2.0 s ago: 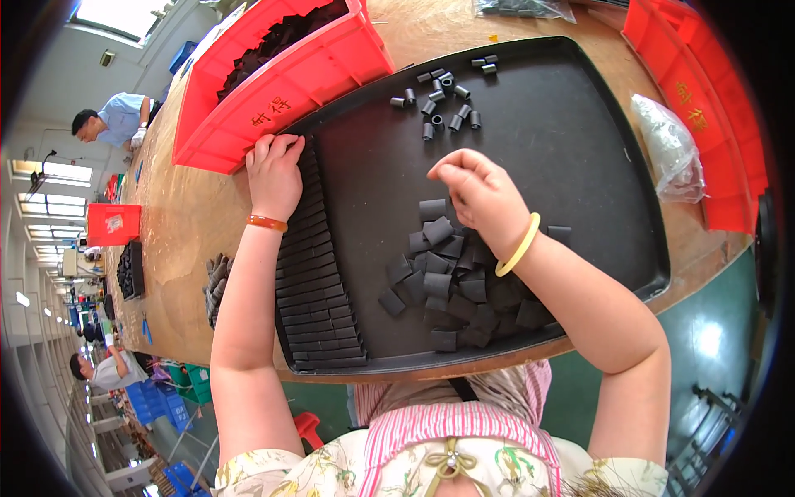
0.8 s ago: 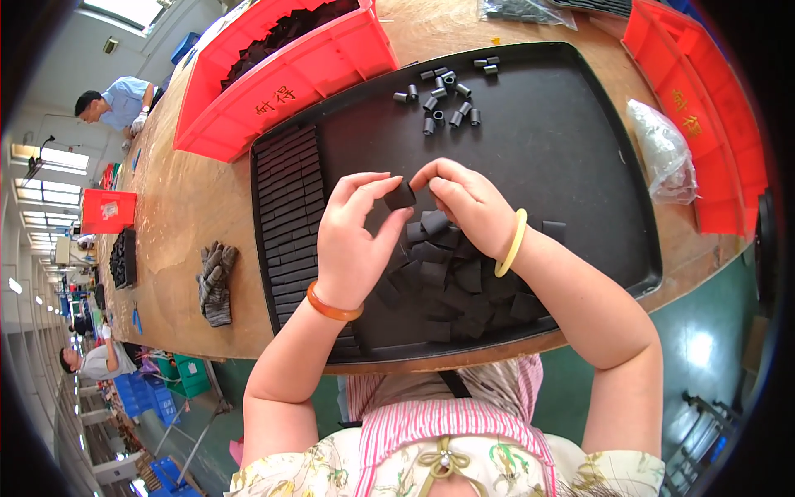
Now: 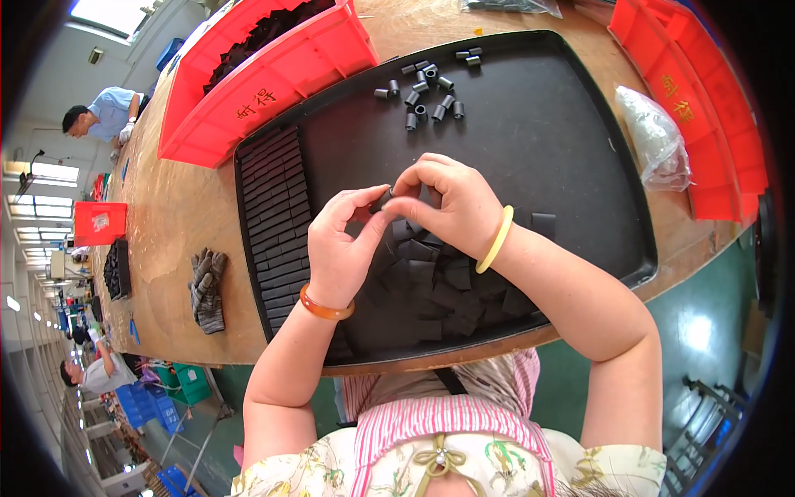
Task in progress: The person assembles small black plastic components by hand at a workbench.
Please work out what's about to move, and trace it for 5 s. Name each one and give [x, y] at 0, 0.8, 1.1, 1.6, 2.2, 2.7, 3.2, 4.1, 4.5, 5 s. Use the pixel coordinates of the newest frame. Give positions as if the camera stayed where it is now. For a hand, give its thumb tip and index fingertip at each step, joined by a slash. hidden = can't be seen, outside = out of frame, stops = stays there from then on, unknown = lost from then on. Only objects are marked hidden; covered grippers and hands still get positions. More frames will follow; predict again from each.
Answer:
pile of flat black sleeves: [450, 276] [450, 276] [450, 276] [450, 276] [488, 253] [519, 261] [505, 263] stops
flat black sleeve: [380, 201] [274, 129] hidden hidden hidden hidden hidden hidden hidden hidden
few small dark tubes: [470, 56] [470, 56] [470, 56] [470, 56] [470, 56] [470, 56] [470, 56] [490, 63] [498, 67] hidden
left hand: [388, 213]/[383, 189] [286, 125]/[283, 115] [277, 139]/[286, 124] [324, 197]/[324, 169] [487, 297]/[456, 213] [521, 279]/[505, 207] [441, 279]/[433, 240] [449, 288]/[449, 264] [452, 281]/[451, 262] [453, 283]/[453, 267]
right hand: [396, 203]/[402, 193] [402, 194]/[409, 191] [403, 196]/[408, 193] [417, 163]/[423, 165] [469, 101]/[469, 109] [501, 84]/[506, 91] [483, 57]/[510, 44] [479, 52]/[495, 50] [481, 41]/[473, 48] [420, 67]/[421, 55]

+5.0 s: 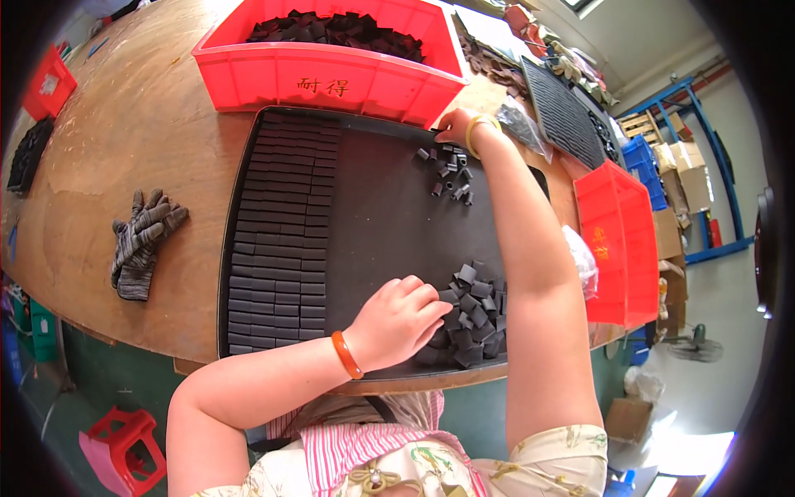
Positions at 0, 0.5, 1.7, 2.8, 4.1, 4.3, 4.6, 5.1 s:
flat black sleeve: hidden hidden [435, 310] [343, 362] [338, 367] stops
left hand: [436, 321]/[446, 308] [427, 312]/[446, 295] [425, 315]/[430, 297] [387, 236]/[391, 219] [394, 251]/[402, 241] [393, 250]/[400, 243] [395, 251]/[402, 245] [403, 276]/[417, 267]
right hand: [438, 142]/[440, 132] [454, 169]/[462, 181] [439, 301]/[454, 296] [351, 354]/[361, 352] [356, 362]/[342, 350] [354, 362]/[343, 348] [353, 365]/[345, 353] [421, 356]/[438, 345]

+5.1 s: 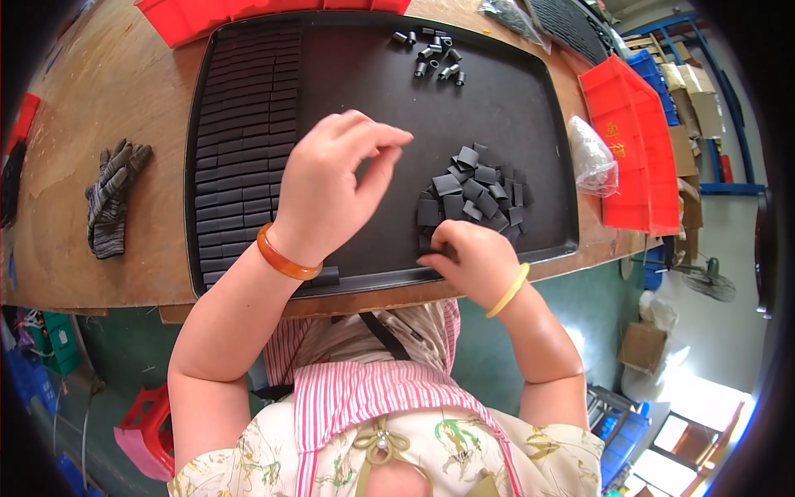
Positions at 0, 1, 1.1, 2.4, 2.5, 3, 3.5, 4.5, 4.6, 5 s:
few small dark tubes: hidden [500, 231] [499, 231] hidden hidden hidden hidden [449, 213] [457, 213] [464, 178]
flat black sleeve: hidden [429, 215] [429, 215] [422, 198] [374, 233] [322, 262] [322, 262] hidden hidden hidden
left hand: [386, 155]/[400, 141] [418, 231]/[423, 207] [421, 230]/[424, 206] [407, 169]/[409, 143] [375, 124]/[373, 101] [353, 114]/[360, 99] [365, 127]/[374, 115] [411, 197]/[429, 157] [410, 186]/[423, 148] [411, 184]/[424, 158]
right hand: [425, 262]/[444, 247] [486, 198]/[469, 191] [487, 197]/[469, 189] [424, 210]/[429, 208] [389, 233]/[392, 231] [352, 253]/[369, 245] [436, 241]/[449, 229] [450, 185]/[442, 177] [456, 183]/[450, 172] [477, 167]/[461, 166]

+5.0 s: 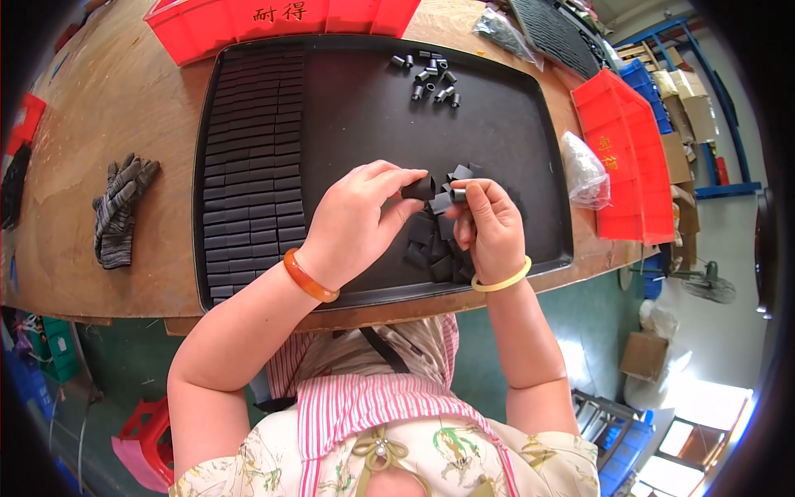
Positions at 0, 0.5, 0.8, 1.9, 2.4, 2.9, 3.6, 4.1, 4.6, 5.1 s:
flat black sleeve: [419, 189] [418, 195] [418, 195] [328, 270] hidden hidden hidden hidden hidden hidden
flat black sleeve: hidden hidden hidden hidden hidden [413, 223] [411, 191] [414, 200] [416, 194] [385, 228]
left hand: [408, 203]/[419, 179] [410, 209]/[417, 188] [407, 203]/[414, 168] [363, 143]/[372, 130] [371, 152]/[380, 141] [387, 177]/[396, 161] [400, 202]/[408, 183] [403, 211]/[413, 191] [404, 208]/[417, 183] [375, 150]/[374, 123]
right hand: [469, 186]/[454, 185] [434, 193]/[440, 189] [423, 207]/[431, 199] [342, 269]/[340, 262] [426, 248]/[437, 232] [420, 226]/[434, 224] [465, 186]/[454, 174] [428, 201]/[439, 191] [426, 205]/[440, 198] [396, 232]/[399, 228]

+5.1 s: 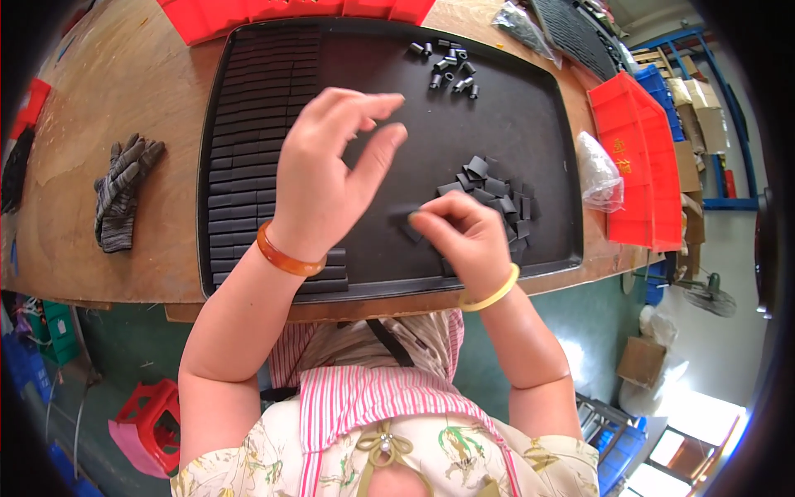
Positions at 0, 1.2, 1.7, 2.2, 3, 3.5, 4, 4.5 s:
flat black sleeve: [401, 219] [335, 243] hidden hidden hidden hidden hidden hidden
flat black sleeve: hidden hidden [392, 180] [404, 179] [424, 176] [419, 167] stops
handful of small dark tubes: [455, 82] [455, 82] [455, 82] [455, 82] [441, 68] [505, 104] [478, 154] [477, 171]
left hand: [398, 136]/[398, 108] [370, 118]/[381, 105] [381, 133]/[398, 115] [420, 195]/[435, 166] [419, 192]/[422, 173] [418, 187]/[421, 161] stops
right hand: [413, 223]/[416, 219] [371, 249]/[341, 233] [393, 193]/[402, 170] [429, 183]/[440, 130] [426, 85]/[434, 73] [510, 84]/[501, 90] [491, 132]/[470, 130] [442, 163]/[442, 163]

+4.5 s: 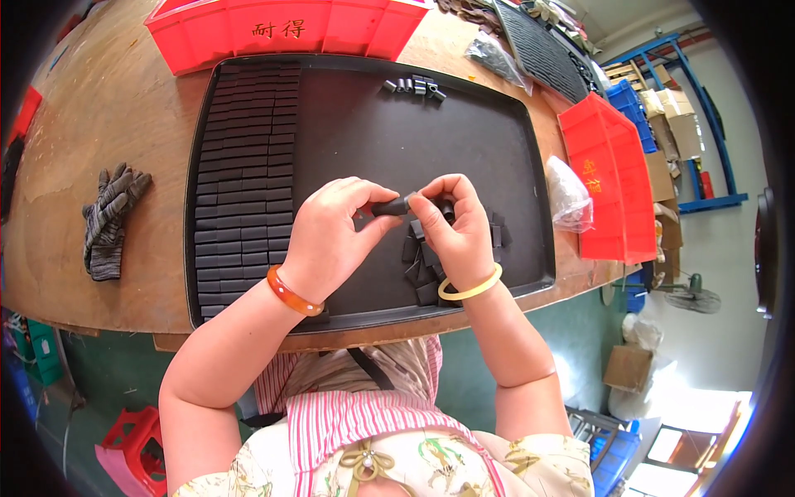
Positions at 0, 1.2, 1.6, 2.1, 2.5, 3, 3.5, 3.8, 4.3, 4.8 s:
flat black sleeve: [390, 206] [315, 266] hidden hidden hidden hidden hidden hidden hidden hidden
left hand: [390, 223]/[389, 198] [337, 150]/[338, 131] [342, 162]/[349, 145] [363, 181]/[371, 172] [366, 186]/[375, 177] [383, 217]/[410, 194] [387, 218]/[393, 205] [388, 221]/[395, 205] [398, 223]/[399, 202] [366, 165]/[354, 129]
right hand: [414, 201]/[414, 201] [325, 266]/[341, 263] [428, 235]/[440, 219] [424, 232]/[433, 222] [405, 226]/[421, 215] [412, 226]/[426, 221] [438, 208]/[427, 197] [442, 198]/[429, 197] [415, 204]/[427, 204] [402, 220]/[403, 217]

